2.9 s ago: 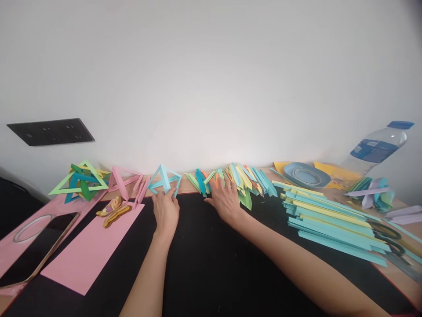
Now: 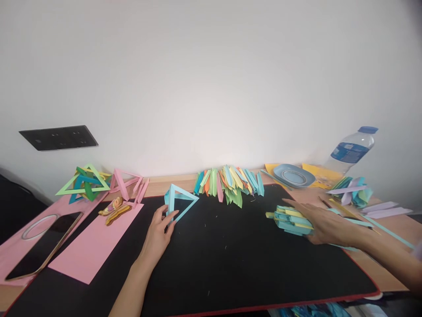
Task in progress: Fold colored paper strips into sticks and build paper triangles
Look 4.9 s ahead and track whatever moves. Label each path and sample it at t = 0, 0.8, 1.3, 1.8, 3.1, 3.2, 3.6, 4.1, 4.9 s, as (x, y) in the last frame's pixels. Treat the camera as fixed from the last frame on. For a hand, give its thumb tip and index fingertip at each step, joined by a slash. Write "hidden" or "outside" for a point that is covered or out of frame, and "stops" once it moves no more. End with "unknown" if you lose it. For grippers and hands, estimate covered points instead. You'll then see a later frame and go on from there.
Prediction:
stack of blue and yellow paper strips: (301, 218) (265, 214) (271, 220) (278, 219) (276, 220) (278, 219) (282, 220) (285, 225) (286, 227)
left hand: (173, 220)/(179, 212) (173, 221)/(179, 214) (168, 217)/(173, 206) (261, 233)/(238, 195) (250, 230)/(246, 203) (251, 230)/(247, 203) (259, 230)/(247, 199) (265, 231)/(253, 202) (259, 227)/(251, 201)

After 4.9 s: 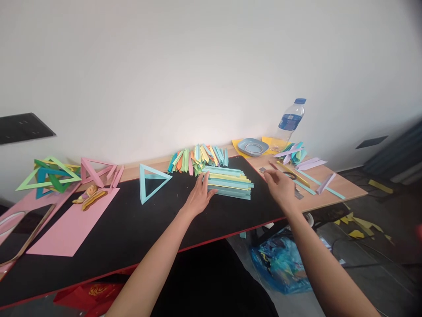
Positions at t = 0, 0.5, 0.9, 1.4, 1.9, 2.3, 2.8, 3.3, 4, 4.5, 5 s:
stack of blue and yellow paper strips: (228, 182) (226, 182) (223, 183) (226, 179) (232, 177) (231, 182) (206, 181) (206, 179) (218, 182) stops
left hand: (216, 189)/(211, 171) (212, 189)/(211, 173) (210, 187)/(207, 173) (210, 189)/(208, 173) (206, 188)/(206, 174) (203, 186)/(203, 171) (180, 172)/(182, 168) (196, 186)/(187, 167) (215, 192)/(200, 166) (193, 177)/(192, 170) (201, 186)/(200, 188)
right hand: (262, 173)/(262, 173) (241, 175)/(239, 174) (225, 200)/(217, 169) (233, 190)/(227, 174) (234, 188)/(229, 169) (243, 194)/(234, 180) (217, 188)/(209, 176) (221, 187)/(211, 175) (227, 196)/(226, 168) (212, 175)/(211, 175) (210, 160)/(210, 160)

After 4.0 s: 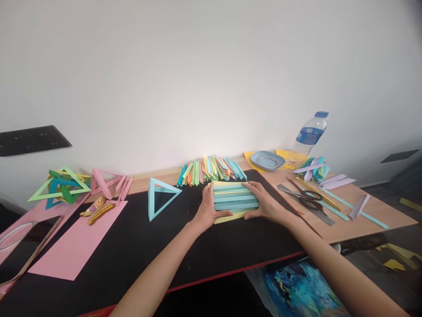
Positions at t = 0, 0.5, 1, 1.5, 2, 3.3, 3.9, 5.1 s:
stack of blue and yellow paper strips: (235, 200) (232, 203) (233, 202) (233, 202) (233, 202) (238, 199) (248, 200) (244, 198)
single light blue paper strip: hidden hidden (231, 198) (226, 197) (215, 200) (195, 179) (195, 180) (200, 183)
left hand: (232, 213)/(214, 181) (207, 193)/(206, 185) (216, 204)/(215, 206) (206, 195)/(206, 197) (196, 192)/(191, 197) (183, 182)/(185, 184) (186, 184)/(189, 186) (189, 187)/(193, 184)
right hand: (245, 217)/(243, 184) (228, 192)/(225, 191) (225, 175)/(226, 176) (222, 176)/(221, 174) (223, 183)/(222, 179) (207, 219)/(204, 205) (211, 195)/(210, 190) (191, 191)/(190, 191)

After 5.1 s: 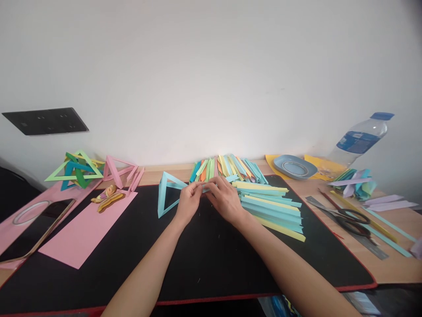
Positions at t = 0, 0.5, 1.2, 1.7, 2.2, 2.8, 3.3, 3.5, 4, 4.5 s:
single light blue paper strip: (218, 182) (220, 184) (214, 191) (217, 193) (210, 206) stops
pink paper stick triangle frame: (119, 171) (119, 171) (119, 171) (119, 171) (120, 171) (118, 141) (199, 207) (199, 204) (201, 200) (219, 188)
left hand: (205, 185)/(209, 183) (205, 186)/(209, 183) (202, 190)/(205, 182) (193, 183)/(196, 176) (120, 167)/(103, 167) (123, 145)/(94, 118) (196, 204)/(192, 183) (192, 209)/(191, 185) (191, 198)/(187, 192) (178, 181)/(176, 185)
right hand: (206, 190)/(206, 190) (204, 193)/(206, 192) (205, 195)/(205, 193) (200, 201)/(204, 203) (190, 221)/(197, 218) (203, 193)/(204, 185) (209, 192)/(203, 181) (217, 186)/(208, 178) (209, 188)/(201, 191) (232, 164)/(226, 169)

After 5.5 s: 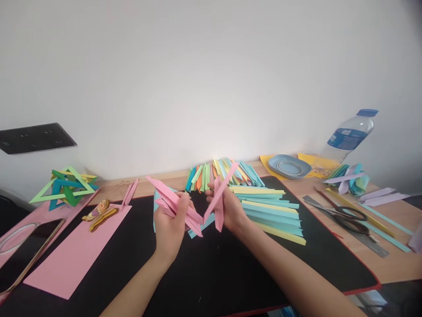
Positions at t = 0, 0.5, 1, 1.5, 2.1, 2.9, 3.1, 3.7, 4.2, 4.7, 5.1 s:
light blue paper tetrahedron frame: (159, 201) (159, 201) (159, 201) (159, 201) (168, 203) stops
single light blue paper strip: (207, 222) (207, 222) (207, 222) (207, 222) (197, 226) (197, 229) (196, 229) (200, 208) (194, 217) (193, 220) (182, 240)
pink paper stick triangle frame: (198, 205) (196, 205) (203, 209) (205, 180) stops
left hand: (189, 196)/(191, 209) (185, 195)/(193, 207) (200, 198)/(196, 203) (171, 212)/(172, 209) (169, 205)/(160, 193) (160, 208)/(157, 201) (155, 224)/(160, 215) (196, 205)/(195, 203) (193, 210)/(193, 215) (194, 213)/(196, 215) (183, 235)/(187, 228)
right hand: (216, 178)/(211, 186) (210, 181)/(207, 189) (189, 199)/(191, 206) (202, 175)/(200, 169) (203, 217)/(196, 218) (200, 225)/(196, 227) (200, 224)/(199, 230) (204, 205)/(202, 206) (199, 214)/(199, 215) (199, 213)/(201, 215) (194, 234)/(192, 226)

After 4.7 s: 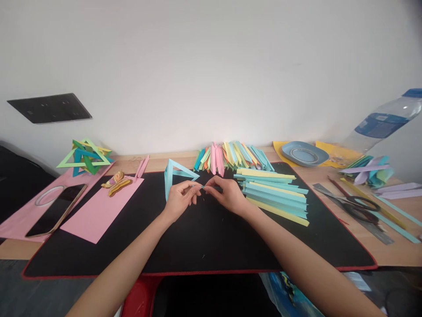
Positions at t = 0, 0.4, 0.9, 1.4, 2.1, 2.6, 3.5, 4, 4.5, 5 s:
single light blue paper strip: (203, 187) (193, 202) (193, 200) (203, 188) (211, 181) (207, 183) (231, 164) (231, 169) (230, 165) (223, 164)
left hand: (202, 186)/(203, 188) (191, 203)/(194, 199) (197, 196)/(200, 194) (204, 184)/(206, 182) (196, 180)/(199, 177) (199, 182)/(199, 179) (211, 170)/(215, 173) (212, 173)/(216, 176) (215, 174)/(221, 170) (213, 174)/(217, 169)
right hand: (206, 187)/(207, 189) (201, 204)/(198, 198) (202, 199)/(199, 191) (211, 187)/(214, 190) (218, 176)/(221, 181) (217, 178)/(221, 190) (212, 173)/(209, 174) (209, 182)/(211, 186) (216, 173)/(216, 177) (215, 176)/(212, 176)

